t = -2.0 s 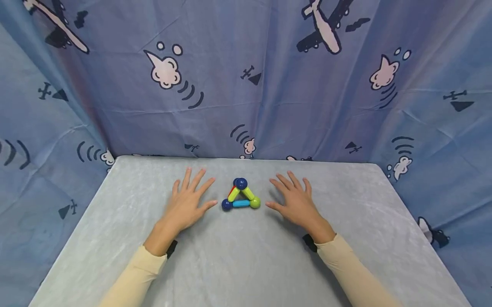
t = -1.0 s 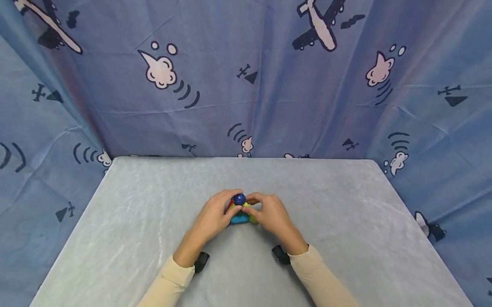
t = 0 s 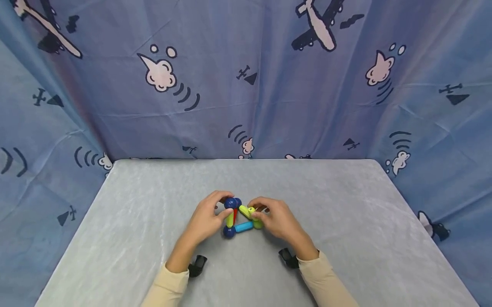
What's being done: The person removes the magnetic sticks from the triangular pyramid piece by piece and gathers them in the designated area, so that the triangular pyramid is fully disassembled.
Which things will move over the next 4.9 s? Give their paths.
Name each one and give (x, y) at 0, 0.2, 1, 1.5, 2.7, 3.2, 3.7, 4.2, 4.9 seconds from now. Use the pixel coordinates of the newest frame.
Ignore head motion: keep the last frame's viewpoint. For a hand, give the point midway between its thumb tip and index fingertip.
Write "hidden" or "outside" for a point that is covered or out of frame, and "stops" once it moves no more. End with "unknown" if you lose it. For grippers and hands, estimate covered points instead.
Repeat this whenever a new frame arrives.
dark blue magnetic ball: (230, 203) (222, 203) (208, 217) (208, 218) (214, 217) stops
dark blue magnetic ball: (229, 231) (230, 233) (230, 233) (234, 236) (239, 233) stops
lime magnetic stick: (230, 219) (226, 218) (219, 226) (220, 227) (226, 225) stops
lime magnetic stick: (254, 213) (258, 212) (274, 221) (275, 222) hidden hidden hidden (280, 218) (280, 218)
red magnetic stick: hidden (232, 203) (222, 211) stops
left hand: (242, 203) (234, 202) (217, 214) (218, 217) stops
right hand: (258, 211) (264, 210) (285, 221) (284, 222) (229, 213) (229, 213) (230, 213) (229, 215) (228, 222)

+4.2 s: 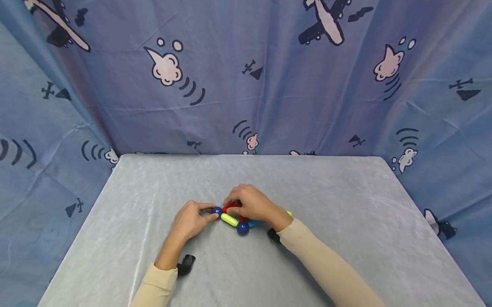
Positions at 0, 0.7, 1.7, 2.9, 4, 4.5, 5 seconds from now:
dark blue magnetic ball: (217, 211) (216, 211) (216, 212) (216, 212) (210, 186) (213, 180) (228, 178)
dark blue magnetic ball: (238, 200) (238, 200) (238, 200) (256, 199) stops
dark blue magnetic ball: (243, 229) (243, 229) (243, 229) (258, 227) stops
lime magnetic stick: (230, 220) (228, 220) (230, 220) (244, 220) stops
lime magnetic stick: hidden hidden (254, 206) (269, 206) stops
red magnetic stick: (228, 208) (228, 207) (228, 207) (244, 206) stops
red magnetic stick: (243, 218) (243, 218) (243, 218) (256, 213) stops
light blue magnetic stick: (255, 223) (255, 223) (255, 223) (271, 220) stops
left hand: (226, 210) (225, 210) (225, 211) (225, 210) (218, 184) (221, 179) (236, 177)
right hand: (234, 210) (232, 217) (263, 207) (286, 214) stops

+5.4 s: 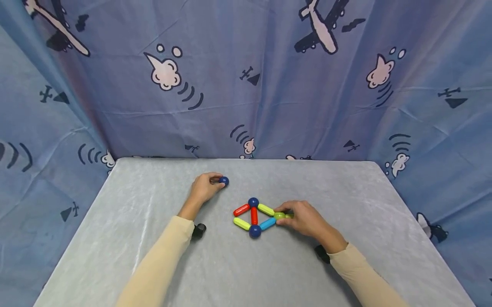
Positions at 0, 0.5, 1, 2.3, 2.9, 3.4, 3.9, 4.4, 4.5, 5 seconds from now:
lime magnetic stick: (241, 223) (241, 223) (242, 224) (240, 231) (227, 232) (226, 233) (217, 224) (207, 201) (208, 199) (211, 194)
left hand: (233, 179) (229, 177) (251, 213) (251, 232) (238, 234) (232, 234) (223, 224) (213, 202) (214, 200) (217, 193)

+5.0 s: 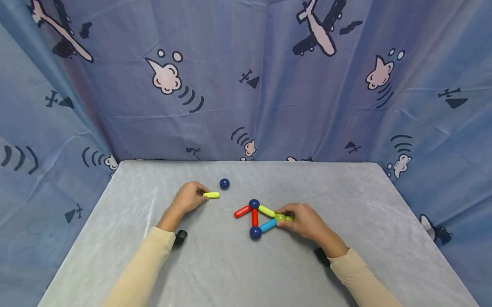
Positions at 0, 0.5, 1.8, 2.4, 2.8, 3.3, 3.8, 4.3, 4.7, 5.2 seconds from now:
red magnetic stick: (242, 211) (242, 211) (244, 210) (243, 210) (243, 210) (243, 210) (241, 212) (232, 216) stops
left hand: (217, 195) (218, 194) (255, 210) (253, 211) (253, 210) (253, 211) (251, 212) (242, 215) (239, 216) (237, 216)

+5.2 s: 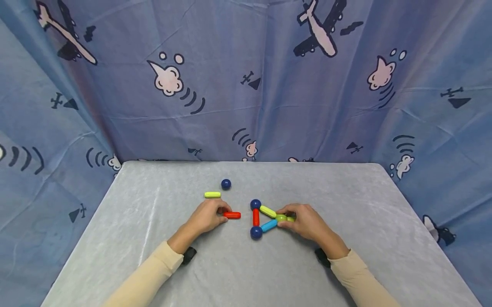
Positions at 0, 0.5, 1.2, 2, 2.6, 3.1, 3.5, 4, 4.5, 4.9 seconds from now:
dark blue magnetic ball: (255, 205) (255, 205) (255, 205) (255, 205) (255, 205) (255, 205) (256, 203) (256, 204) (254, 204) (233, 212)
red magnetic stick: (232, 215) (233, 216) (220, 210) (213, 201) stops
red magnetic stick: (256, 217) (256, 217) (256, 217) (256, 217) (256, 217) (256, 217) (256, 217) (256, 217) (256, 218) (245, 220)
left hand: (238, 217) (238, 217) (226, 211) (217, 202) (217, 201) (240, 197) (268, 203) (269, 203) (266, 204) (245, 211)
right hand: (285, 219) (285, 219) (285, 220) (285, 219) (285, 219) (274, 209) stops

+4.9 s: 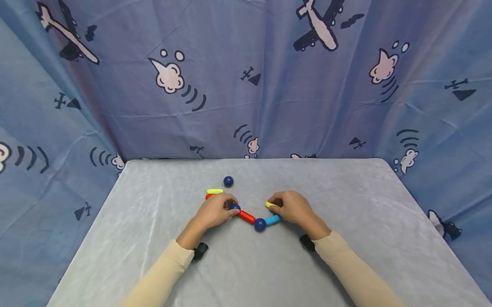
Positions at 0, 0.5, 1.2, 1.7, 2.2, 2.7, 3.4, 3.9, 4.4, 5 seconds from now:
dark blue magnetic ball: (235, 209) (231, 219) stops
lime magnetic stick: (293, 219) (293, 219) (293, 219) (293, 219) (293, 219) (293, 219) (303, 225) (308, 228) stops
left hand: (248, 208) (242, 217) (242, 216) (242, 218) (241, 216) (241, 216) (241, 217) (242, 219) (242, 220) (239, 216)
right hand: (276, 206) (284, 203) (248, 216) (248, 220) (248, 219) (248, 219) (256, 218) (264, 224) (264, 226) (267, 222)

